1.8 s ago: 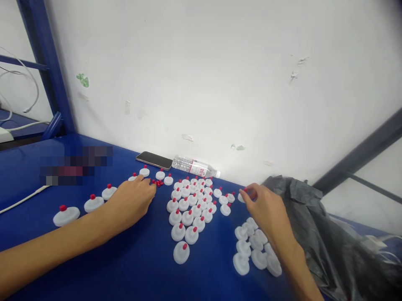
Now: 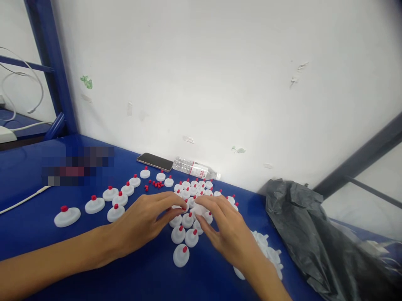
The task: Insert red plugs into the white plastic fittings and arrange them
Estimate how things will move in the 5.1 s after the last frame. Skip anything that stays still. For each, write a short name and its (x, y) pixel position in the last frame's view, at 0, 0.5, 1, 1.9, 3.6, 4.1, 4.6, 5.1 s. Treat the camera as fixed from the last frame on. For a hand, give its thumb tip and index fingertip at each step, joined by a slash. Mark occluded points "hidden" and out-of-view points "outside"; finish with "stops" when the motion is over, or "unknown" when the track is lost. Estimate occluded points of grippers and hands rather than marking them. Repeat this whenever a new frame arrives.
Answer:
white plastic fitting: (199, 208) (194, 214) (193, 210) (186, 219) (242, 210) stops
white plastic fitting: (241, 237) (241, 237) (241, 237) (241, 237) (241, 237) (241, 237) (236, 234) (224, 206)
small red plug: hidden hidden (185, 207) hidden (246, 205) stops
left hand: (181, 211)/(186, 210) (181, 217)/(191, 215) (178, 211)/(185, 208) (175, 217)/(183, 224) (141, 192)/(154, 193) (158, 190)/(166, 196) (168, 213)/(177, 217) (172, 213)/(185, 215)
right hand: (202, 216)/(195, 201) (196, 221)/(190, 206) (194, 223)/(191, 208) (191, 232)/(182, 224) (248, 196)/(247, 198) (237, 221)/(244, 229) (237, 234)/(235, 234) (223, 209)/(219, 203)

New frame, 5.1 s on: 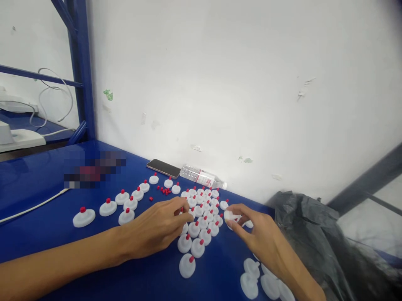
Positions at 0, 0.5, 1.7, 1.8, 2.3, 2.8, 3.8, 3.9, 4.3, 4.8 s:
white plastic fitting: (231, 217) (220, 214) (201, 225) (202, 226) (202, 226) (202, 225) (204, 221) (204, 221) (205, 230) (199, 233)
small red plug: hidden hidden hidden hidden (194, 224) (194, 223) (194, 219) (194, 220) (193, 225) (190, 236)
left hand: (180, 220)/(193, 223) (183, 219)/(195, 220) (190, 226)/(194, 227) (191, 226)/(194, 225) (191, 225)/(198, 223) (191, 228)/(200, 224) (190, 223)/(198, 213) (190, 223)/(197, 215) (186, 225)/(194, 224) (182, 229)/(190, 241)
right hand: (230, 219)/(226, 212) (219, 220)/(214, 207) (201, 232)/(198, 215) (201, 233)/(198, 216) (202, 232)/(198, 213) (202, 231)/(199, 213) (204, 235)/(203, 218) (204, 236)/(203, 219) (204, 239)/(204, 223) (199, 247)/(200, 233)

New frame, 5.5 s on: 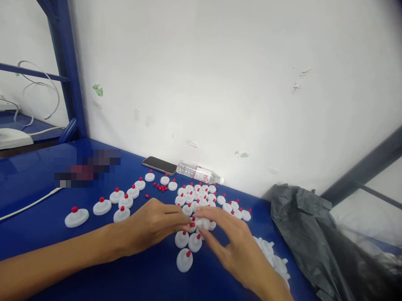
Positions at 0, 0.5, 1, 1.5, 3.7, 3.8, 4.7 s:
white plastic fitting: (202, 223) (247, 199) (251, 203) (244, 208) hidden hidden (244, 207)
white plastic fitting: hidden hidden (254, 243) (254, 243) (244, 215) (239, 210) (202, 222)
small red plug: (192, 224) (241, 193) hidden hidden hidden hidden hidden
left hand: (185, 229)/(191, 226) (155, 196)/(154, 198) (141, 204)/(157, 200) (144, 203)/(156, 200) (168, 201)/(170, 202) (171, 203)/(175, 203) (184, 226)/(193, 225)
right hand: (203, 232)/(195, 215) (242, 197)/(242, 193) (256, 201)/(253, 202) (251, 200)/(246, 202) (244, 215)/(239, 211) (239, 212)/(234, 207) (199, 234)/(199, 214)

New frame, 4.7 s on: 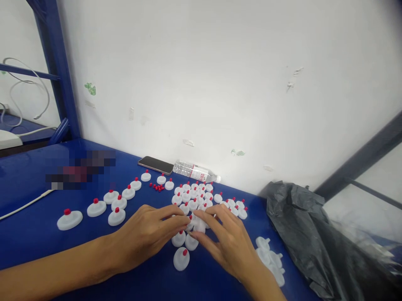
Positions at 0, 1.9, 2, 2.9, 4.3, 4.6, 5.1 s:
white plastic fitting: (198, 221) (243, 217) (242, 221) (237, 224) stops
white plastic fitting: (244, 255) (244, 255) (244, 255) (242, 250) (210, 218) (198, 224) (197, 221)
small red plug: hidden (245, 209) (245, 211) (241, 218) stops
left hand: (179, 225)/(189, 224) (151, 203)/(164, 188) unknown
right hand: (195, 232)/(195, 213) (243, 210)/(244, 214) (243, 213)/(244, 218) (244, 250)/(239, 249) (205, 225)/(215, 222) (193, 239)/(200, 234) (200, 229)/(196, 229)

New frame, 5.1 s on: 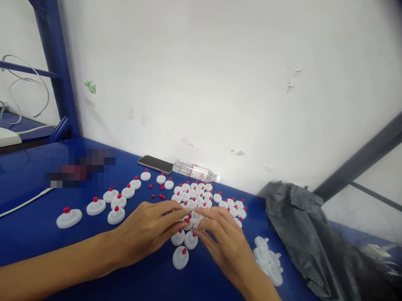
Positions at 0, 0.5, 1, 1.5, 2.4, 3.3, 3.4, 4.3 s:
white plastic fitting: (197, 220) (191, 223) (189, 223) (256, 197) (246, 223) stops
white plastic fitting: (261, 242) (261, 242) (261, 242) (261, 242) (261, 242) (260, 232) (254, 241) (248, 209)
small red plug: (188, 221) (183, 224) (219, 207) (249, 193) (250, 218) stops
left hand: (182, 221)/(191, 214) (177, 225)/(183, 232) (179, 223)/(182, 231) (152, 194)/(153, 194) unknown
right hand: (199, 228)/(196, 228) (195, 237)/(187, 227) (196, 234)/(185, 225) (254, 196)/(251, 192) (253, 210)/(256, 219) (265, 214)/(261, 205) (262, 214)/(259, 209) (248, 212)/(246, 206)

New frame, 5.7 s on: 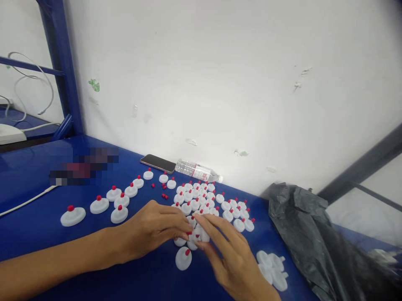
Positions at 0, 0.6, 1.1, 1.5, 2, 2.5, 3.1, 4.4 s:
white plastic fitting: (200, 232) (195, 241) (196, 241) (194, 202) (170, 192) (172, 192) (173, 192) hidden
white plastic fitting: (244, 273) (244, 273) (244, 273) (244, 273) (244, 273) (244, 273) (244, 273) (226, 221)
small red plug: (190, 233) (185, 242) (188, 237) hidden hidden hidden hidden hidden
left hand: (185, 234)/(194, 234) (179, 237)/(190, 244) (179, 237)/(192, 243) (175, 201)/(187, 202) (162, 189)/(173, 192) (166, 186)/(177, 184) (159, 195)/(162, 199) (181, 205)/(185, 204)
right hand: (203, 243)/(196, 215) (196, 251)/(189, 225) (194, 252)/(189, 224) (211, 225)/(212, 203) (214, 225)/(205, 210) (211, 229)/(200, 216) (245, 203)/(240, 195) (225, 226)/(222, 217)

